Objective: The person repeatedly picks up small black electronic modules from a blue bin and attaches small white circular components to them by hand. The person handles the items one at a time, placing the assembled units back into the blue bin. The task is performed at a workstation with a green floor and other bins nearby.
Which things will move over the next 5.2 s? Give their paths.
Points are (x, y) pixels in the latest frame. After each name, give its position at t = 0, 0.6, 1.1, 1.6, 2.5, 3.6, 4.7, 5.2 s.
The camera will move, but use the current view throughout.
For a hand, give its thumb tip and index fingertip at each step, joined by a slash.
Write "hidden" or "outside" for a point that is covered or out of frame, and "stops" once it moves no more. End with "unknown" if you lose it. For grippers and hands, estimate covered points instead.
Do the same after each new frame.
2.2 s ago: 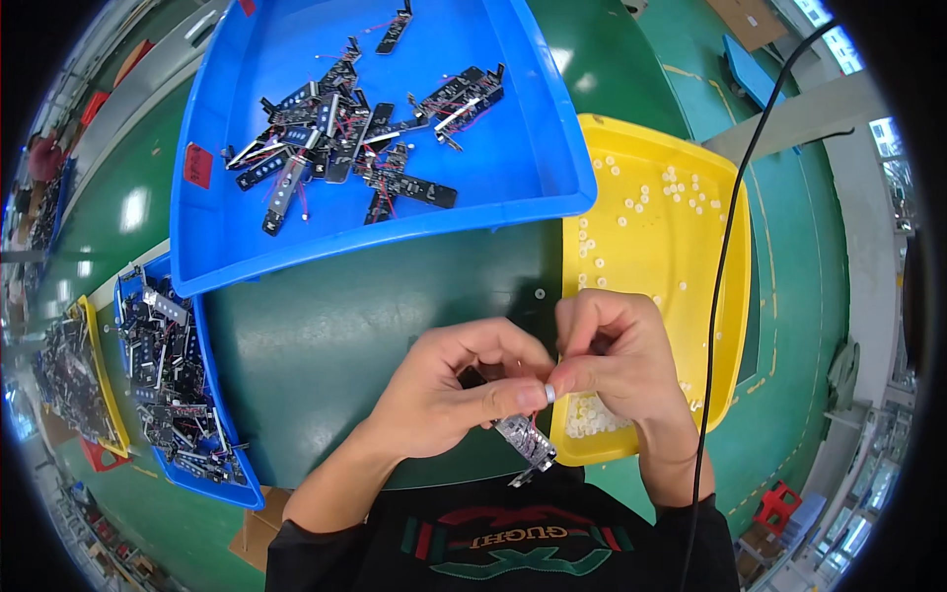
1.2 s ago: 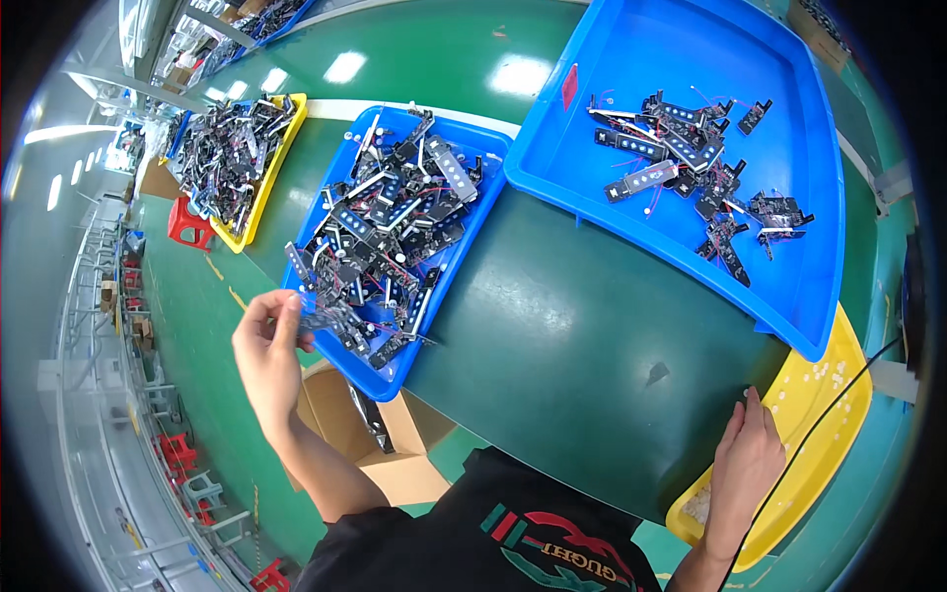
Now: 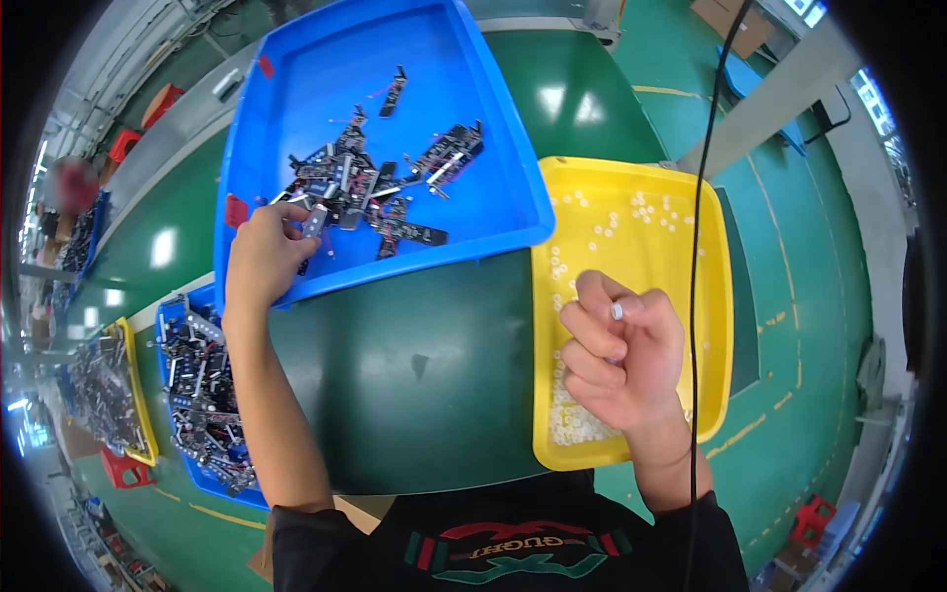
black electronic module: (314, 225) (417, 262) (463, 306) (433, 332) (442, 342) hidden hidden hidden
black electronic module: hidden (300, 210) (300, 210) (300, 210) (300, 210) hidden (282, 196) (402, 333)
small white round cap: (617, 311) (532, 351) (504, 359) (492, 363) (501, 364) hidden hidden hidden
left hand: (305, 244)/(294, 217) (403, 290)/(413, 220) (480, 332)/(467, 257) (480, 336)/(408, 254) (489, 364)/(429, 278) (204, 347)/(188, 331) (272, 211)/(262, 184) (384, 318)/(395, 258)
right hand: (622, 304)/(611, 321) (539, 351)/(536, 346) (513, 367)/(517, 355) (503, 373)/(508, 354) (504, 370)/(504, 347) (558, 315)/(536, 315) (532, 309)/(487, 307) (534, 316)/(492, 321)

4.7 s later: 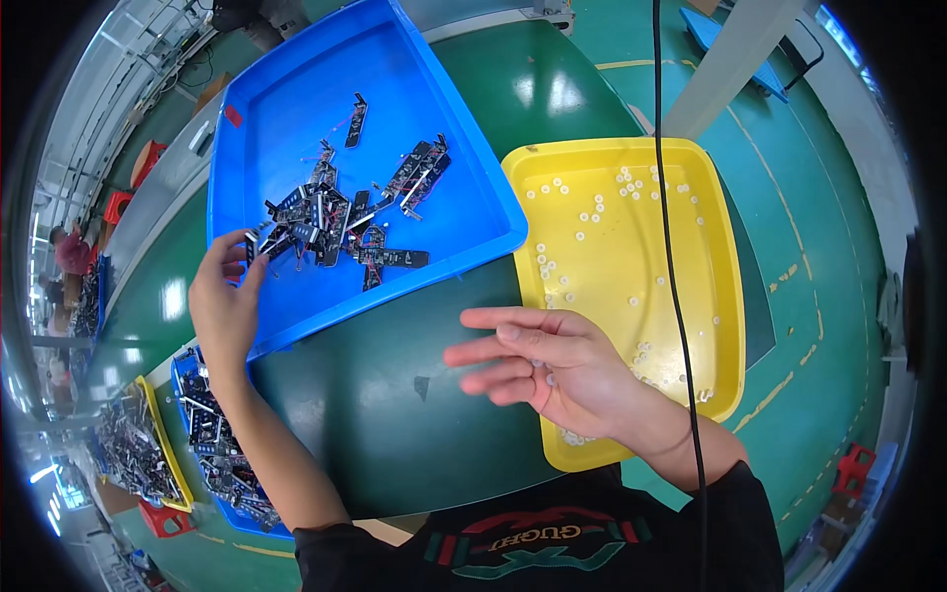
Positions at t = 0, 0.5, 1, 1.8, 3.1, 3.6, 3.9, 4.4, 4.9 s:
black electronic module: (263, 246) (375, 368) (389, 359) (426, 384) (300, 446) (173, 499) (130, 452) (180, 432) hidden
small white round cap: hidden hidden (487, 377) (474, 411) (363, 438) hidden hidden hidden hidden
left hand: (258, 261)/(244, 236) (365, 355)/(372, 291) (422, 377)/(381, 310) (462, 403)/(442, 335) (336, 428)/(324, 368) (213, 484)/(179, 438) (163, 421)/(133, 416) (176, 401)/(183, 396) (207, 306)/(201, 286)
right hand: (514, 321)/(472, 323) (517, 327)/(477, 338) (497, 374)/(472, 366) (487, 413)/(476, 400) (540, 301)/(532, 322) (542, 302)/(531, 318) (533, 330)/(507, 294) (548, 301)/(511, 313) (517, 315)/(485, 329)

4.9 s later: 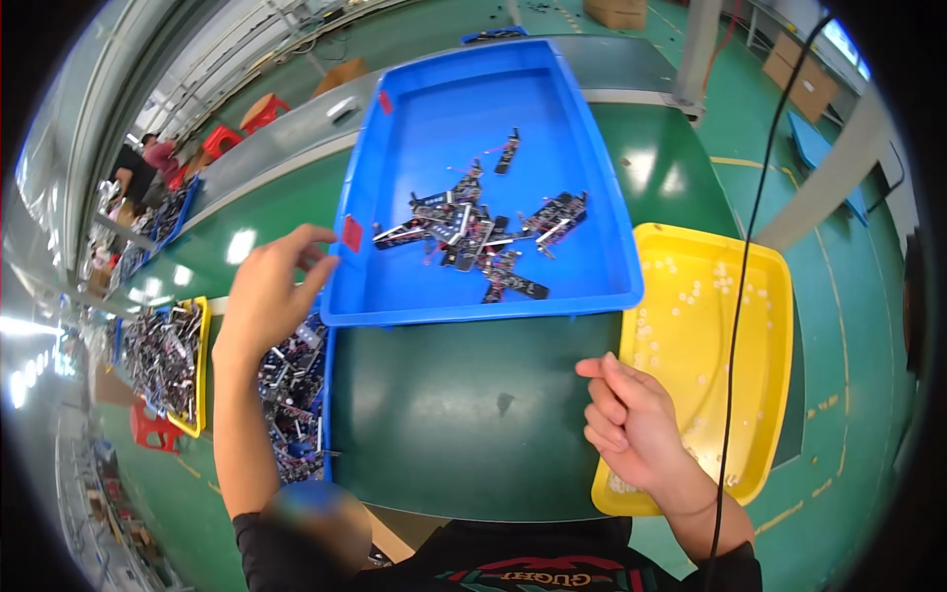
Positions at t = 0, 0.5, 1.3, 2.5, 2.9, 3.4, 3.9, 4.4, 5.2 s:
black electronic module: hidden (472, 237) (492, 268) (537, 362) (540, 365) (556, 379) (564, 398) (556, 384) (554, 382)
small white round cap: hidden hidden hidden (574, 401) (574, 402) (571, 422) (567, 448) (576, 437) (584, 428)
left hand: (333, 258)/(333, 238) (458, 250)/(464, 230) (463, 295)/(477, 249) (560, 400)/(548, 377) (561, 398)/(543, 378) (557, 416)/(563, 393) (546, 442)/(571, 414) (573, 428)/(568, 397) (576, 424)/(572, 393)
right hand: (615, 362)/(585, 367) (608, 372)/(576, 370) (599, 387)/(583, 373) (583, 415)/(584, 396) (587, 410)/(585, 393) (584, 424)/(584, 411) (582, 451)/(579, 438) (584, 433)/(590, 413) (590, 425)/(599, 408)

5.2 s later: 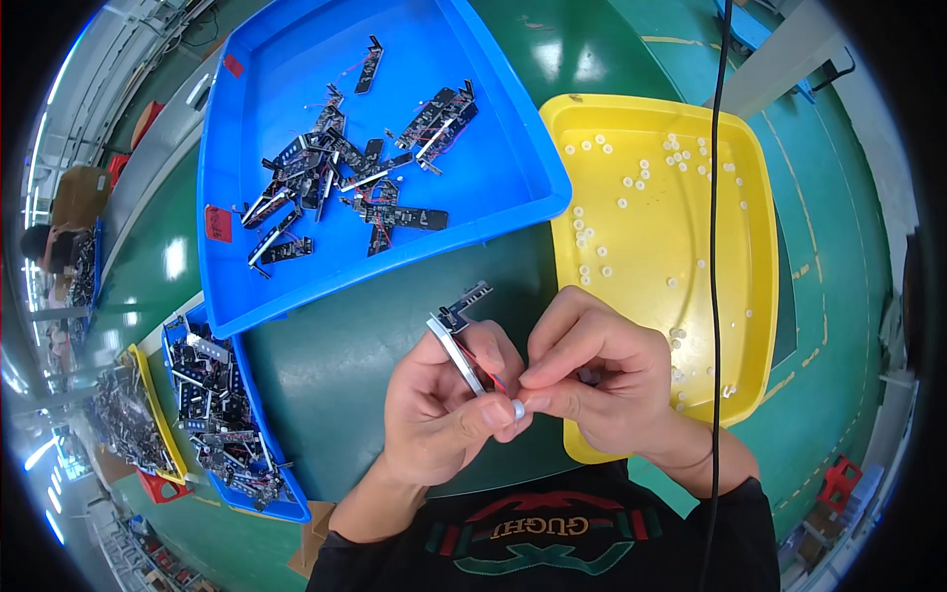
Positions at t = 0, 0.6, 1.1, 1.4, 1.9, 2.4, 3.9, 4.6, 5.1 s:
black electronic module: (459, 355) (184, 396) (179, 361) (184, 362) hidden hidden hidden hidden hidden
black electronic module: hidden hidden hidden hidden hidden (304, 171) (448, 351) (483, 350) (471, 348)
left hand: (504, 408)/(489, 362) (200, 377)/(189, 385) (190, 362)/(180, 354) (198, 365)/(186, 345) (288, 220)/(273, 185) (311, 183)/(318, 153) (413, 309)/(418, 311) (450, 338)/(474, 293) (442, 313)/(451, 327)
right hand: (527, 399)/(532, 378) (583, 286)/(561, 344) (568, 334)/(526, 282) (551, 317)/(517, 284) (571, 282)/(532, 305) (554, 345)/(506, 303) (566, 291)/(522, 304) (557, 324)/(512, 309) (555, 336)/(525, 318)

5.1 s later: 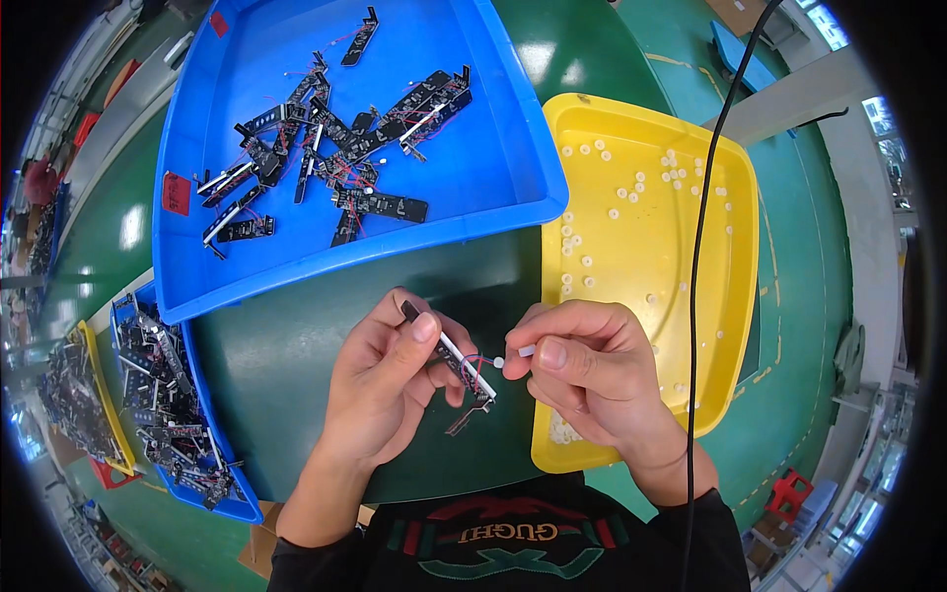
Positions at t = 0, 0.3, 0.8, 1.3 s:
black electronic module: (451, 354) (445, 360) (415, 381) (416, 413)
small white round cap: (527, 351) (516, 351) (501, 375) (497, 374)
left hand: (423, 313)/(430, 328) (447, 354)/(444, 325) (470, 379)/(475, 351) (467, 384)/(484, 361)
right hand: (549, 349)/(518, 327) (529, 360)/(511, 331) (518, 384)/(506, 361) (514, 383)/(501, 354)

